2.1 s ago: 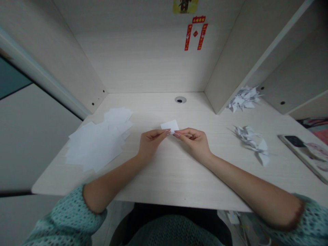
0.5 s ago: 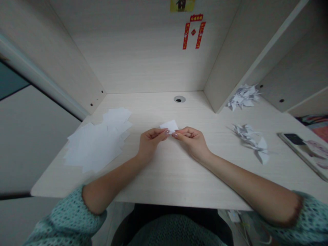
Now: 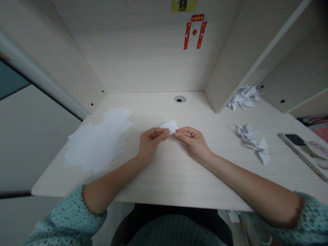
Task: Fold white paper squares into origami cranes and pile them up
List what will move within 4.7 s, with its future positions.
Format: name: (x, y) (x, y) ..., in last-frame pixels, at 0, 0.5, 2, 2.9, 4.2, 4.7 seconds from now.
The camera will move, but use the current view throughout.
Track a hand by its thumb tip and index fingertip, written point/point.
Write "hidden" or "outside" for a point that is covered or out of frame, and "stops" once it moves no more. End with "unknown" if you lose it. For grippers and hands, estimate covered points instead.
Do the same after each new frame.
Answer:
white origami paper: (170, 126) (170, 127) (171, 127) (173, 128) (173, 138) (174, 133)
right hand: (175, 136)/(177, 133) (175, 135)/(177, 131) (176, 134)/(185, 137) (175, 136)/(183, 135) (176, 135)/(172, 132) (173, 145)/(173, 125)

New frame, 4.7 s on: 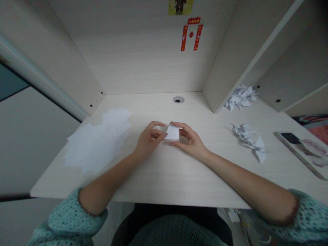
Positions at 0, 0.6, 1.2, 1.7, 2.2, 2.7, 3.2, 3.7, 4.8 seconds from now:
left hand: (167, 135)/(165, 127) (168, 135)/(168, 128) (168, 136)/(168, 133) (167, 134)/(167, 131) (168, 133)/(167, 131) (168, 134)/(167, 130) (167, 132)/(166, 126) (166, 132)/(165, 126) (170, 136)/(169, 129)
right hand: (171, 145)/(171, 125) (172, 141)/(171, 126) (175, 135)/(176, 135) (175, 134)/(174, 133) (175, 133)/(175, 133) (175, 133)/(176, 133) (175, 133)/(176, 133) (175, 132)/(175, 132) (175, 134)/(181, 131)

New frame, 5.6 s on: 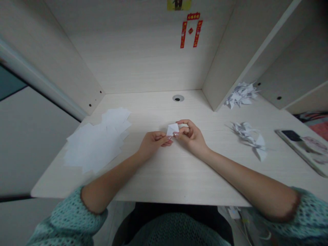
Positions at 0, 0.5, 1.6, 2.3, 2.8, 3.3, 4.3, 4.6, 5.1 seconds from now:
white origami paper: (173, 129) (177, 133) (176, 135) (178, 133) (175, 135) (171, 132) (169, 131) (171, 130) (170, 128)
left hand: (172, 138)/(171, 140) (174, 141)/(172, 145) (173, 140)/(172, 145) (173, 140)/(172, 142) (166, 132)/(169, 133) (168, 132)/(168, 139) (165, 132)/(165, 123) (166, 133)/(168, 126) (165, 133)/(168, 128)
right hand: (175, 133)/(177, 124) (172, 137)/(174, 139) (174, 134)/(174, 140) (177, 130)/(178, 137) (174, 134)/(175, 127) (171, 140)/(172, 128) (176, 134)/(174, 133) (172, 138)/(173, 134) (173, 137)/(172, 132)

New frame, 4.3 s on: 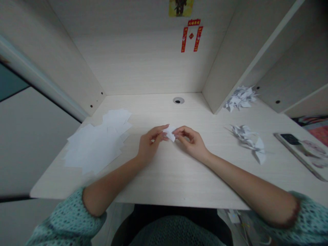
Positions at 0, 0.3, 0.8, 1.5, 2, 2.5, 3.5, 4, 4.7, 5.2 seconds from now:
left hand: (166, 134)/(166, 126) (166, 135)/(168, 128) (166, 135)/(169, 130) (172, 139)/(168, 126) (172, 138)/(170, 130) (172, 138)/(170, 130) (174, 144)/(175, 136) (172, 141)/(172, 136) (170, 139)/(171, 134) (172, 143)/(173, 134)

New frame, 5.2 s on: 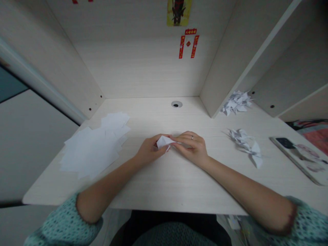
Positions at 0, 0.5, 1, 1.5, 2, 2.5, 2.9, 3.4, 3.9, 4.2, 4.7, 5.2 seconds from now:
left hand: (169, 147)/(171, 138) (165, 143)/(168, 136) (162, 139)/(166, 130) (164, 139)/(164, 126) (168, 143)/(167, 130) (167, 143)/(167, 127) (171, 147)/(169, 129) (167, 143)/(167, 129) (168, 144)/(169, 130) (167, 144)/(169, 131) (167, 146)/(171, 132) (166, 146)/(172, 133)
right hand: (174, 145)/(170, 140) (173, 145)/(169, 139) (178, 143)/(170, 134) (176, 139)/(168, 136) (169, 147)/(171, 135) (173, 141)/(170, 138) (175, 140)/(171, 132) (174, 141)/(171, 130) (174, 141)/(169, 133) (175, 141)/(171, 129) (175, 141)/(171, 133) (173, 143)/(170, 135)

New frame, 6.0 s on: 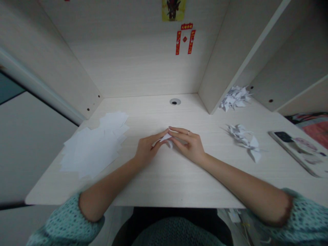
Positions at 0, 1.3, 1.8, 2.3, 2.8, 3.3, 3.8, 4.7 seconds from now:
left hand: (165, 142)/(169, 130) (166, 140)/(164, 127) (166, 140)/(164, 135) stops

